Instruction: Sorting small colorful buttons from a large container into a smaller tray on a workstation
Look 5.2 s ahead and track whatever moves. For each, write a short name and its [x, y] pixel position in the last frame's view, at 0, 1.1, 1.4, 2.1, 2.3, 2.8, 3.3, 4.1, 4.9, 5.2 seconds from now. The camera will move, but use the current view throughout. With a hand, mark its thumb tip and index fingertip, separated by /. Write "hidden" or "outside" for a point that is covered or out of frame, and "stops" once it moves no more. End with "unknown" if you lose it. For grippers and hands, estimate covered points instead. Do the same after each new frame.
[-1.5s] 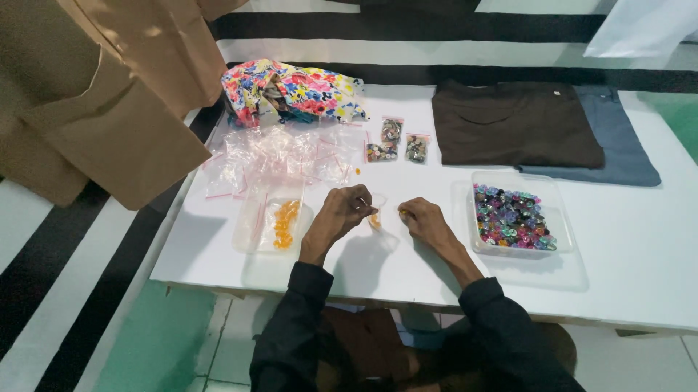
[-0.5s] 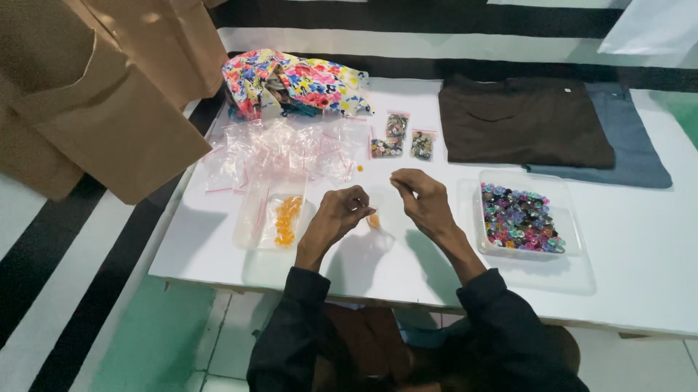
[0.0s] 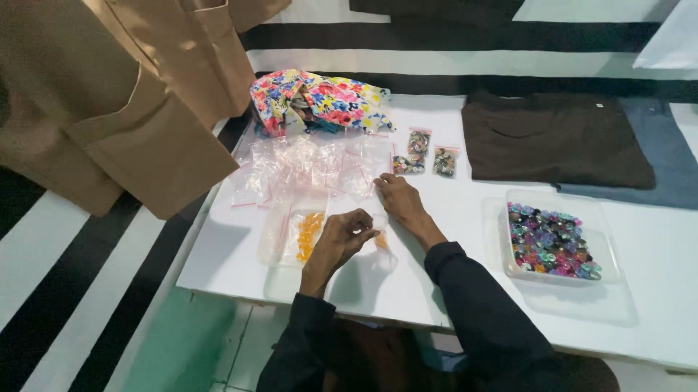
small zip bag of orange buttons: [381, 237] [415, 247] [422, 253] [410, 258] [399, 252] [325, 203] [303, 210] [296, 217] [308, 214] [308, 214]
left hand: [378, 236]/[372, 228] [425, 236]/[403, 188] [426, 238]/[412, 217] [410, 242]/[409, 238] [401, 238]/[399, 239] [297, 191]/[291, 190] [288, 203]/[282, 195] [286, 225]/[286, 220] [303, 204]/[309, 192] [404, 196]/[409, 191]
right hand: [380, 190]/[375, 182] [427, 233]/[428, 197] [435, 237]/[426, 214] [415, 243]/[406, 242] [404, 251]/[397, 243] [330, 200]/[331, 188] [315, 202]/[311, 192] [299, 221]/[311, 219] [327, 205]/[321, 196] [418, 198]/[414, 196]

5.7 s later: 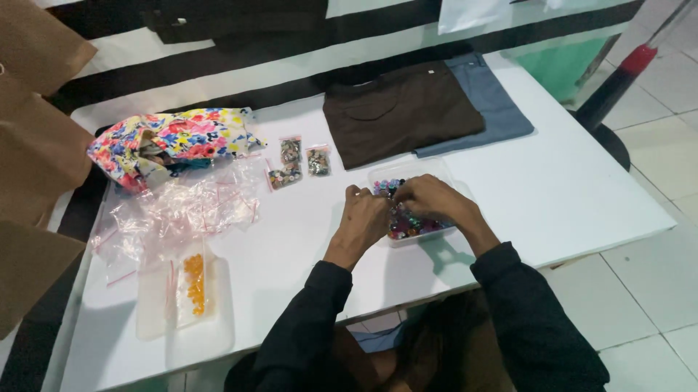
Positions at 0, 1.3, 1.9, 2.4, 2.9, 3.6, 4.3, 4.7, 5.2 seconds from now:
left hand: [383, 214]/[384, 213] [383, 195]/[389, 191] [379, 194]/[387, 191] [395, 200]/[407, 199] [400, 205]/[408, 195] [395, 201]/[397, 188] [310, 230]/[307, 223] [310, 238]/[304, 227] [379, 214]/[379, 206]
right hand: [403, 205]/[395, 201] [419, 196]/[408, 191] [405, 200]/[400, 197] [443, 203]/[437, 202] [422, 199]/[418, 191] [407, 197]/[400, 189] [316, 230]/[311, 226] [315, 233]/[307, 224] [407, 196]/[404, 191]

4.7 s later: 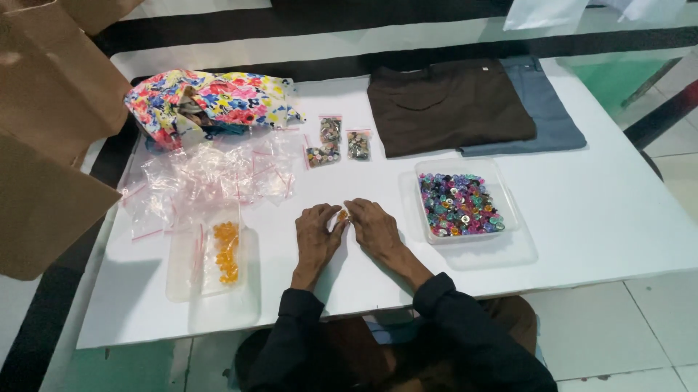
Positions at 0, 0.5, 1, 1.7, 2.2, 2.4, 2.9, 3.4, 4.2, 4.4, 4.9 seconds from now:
left hand: [345, 221]/[340, 210] [426, 207]/[429, 199] [441, 205]/[448, 202] [443, 191]/[453, 185] [449, 200]/[456, 197] [448, 202]/[456, 195] [450, 200]/[453, 194] [450, 199]/[454, 195] [452, 198]/[458, 184] [449, 198]/[454, 188] [445, 198]/[450, 187]
right hand: [352, 218]/[345, 206] [454, 193]/[450, 188] [473, 202]/[469, 196] [464, 185]/[458, 182] [485, 203]/[484, 198] [471, 206]/[472, 203] [468, 193]/[467, 191] [485, 197]/[476, 198] [476, 187]/[468, 191] [479, 181]/[466, 180] [463, 192]/[460, 194]

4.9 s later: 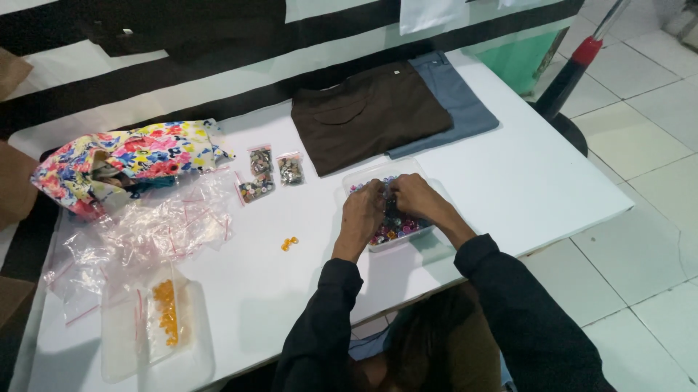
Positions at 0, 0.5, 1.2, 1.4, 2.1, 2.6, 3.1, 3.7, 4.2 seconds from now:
bunch of orange buttons: hidden hidden [399, 196] [392, 195] [334, 226] [293, 249] [303, 248] [302, 249] hidden
left hand: [379, 203]/[381, 192] [382, 201]/[388, 194] [382, 198]/[388, 189] [384, 197]/[389, 190] [309, 239]/[311, 236] [295, 253]/[295, 246] [288, 260]/[280, 245] [299, 259]/[291, 236] [318, 231]/[309, 215]
right hand: [395, 193]/[395, 195] [391, 191]/[382, 198] [380, 172]/[381, 187] [390, 187]/[386, 187] [316, 235]/[304, 229] [294, 256]/[288, 247] [302, 254]/[303, 232] [303, 252]/[297, 237] [332, 224]/[328, 214]

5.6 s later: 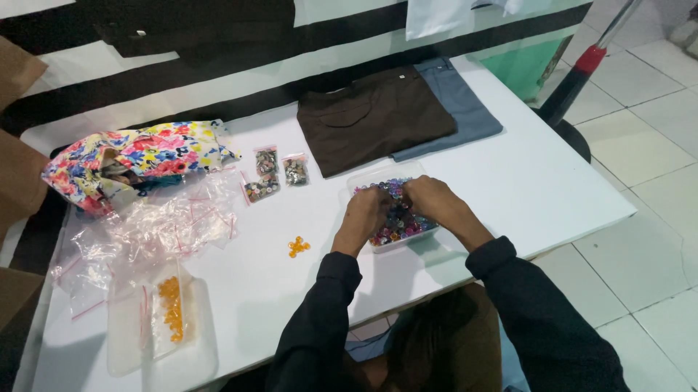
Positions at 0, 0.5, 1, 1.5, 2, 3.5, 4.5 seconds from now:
right hand: [417, 207]/[408, 199] [406, 191]/[401, 188] [402, 197]/[404, 193] [397, 199]/[398, 194] [419, 207]/[417, 198] [398, 196]/[392, 199] [404, 190]/[400, 188]

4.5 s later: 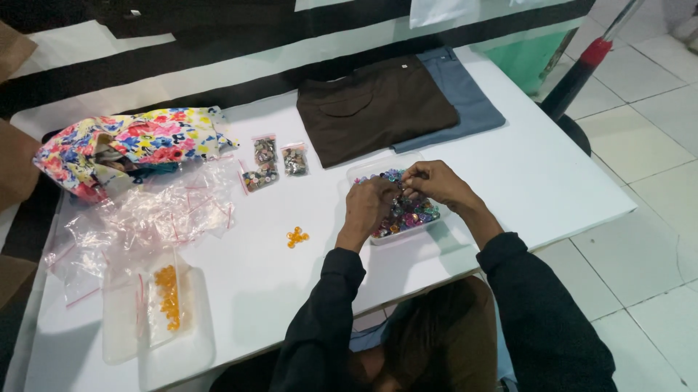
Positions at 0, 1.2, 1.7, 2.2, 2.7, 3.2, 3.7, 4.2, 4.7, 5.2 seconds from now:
left hand: [392, 193]/[399, 189] [377, 189]/[379, 184] [295, 256]/[293, 249] [289, 260]/[275, 241] [290, 255]/[283, 236] [294, 245]/[291, 235] [383, 199]/[390, 197] [393, 198]/[396, 198] [380, 193]/[384, 187] [375, 193]/[380, 181]
right hand: [406, 183]/[402, 180] [382, 184]/[373, 177] [295, 251]/[289, 244] [296, 258]/[292, 237] [302, 250]/[300, 228] [308, 244]/[302, 228] [421, 187]/[413, 183] [413, 188]/[412, 187] [411, 177]/[406, 179] [406, 193]/[404, 188]

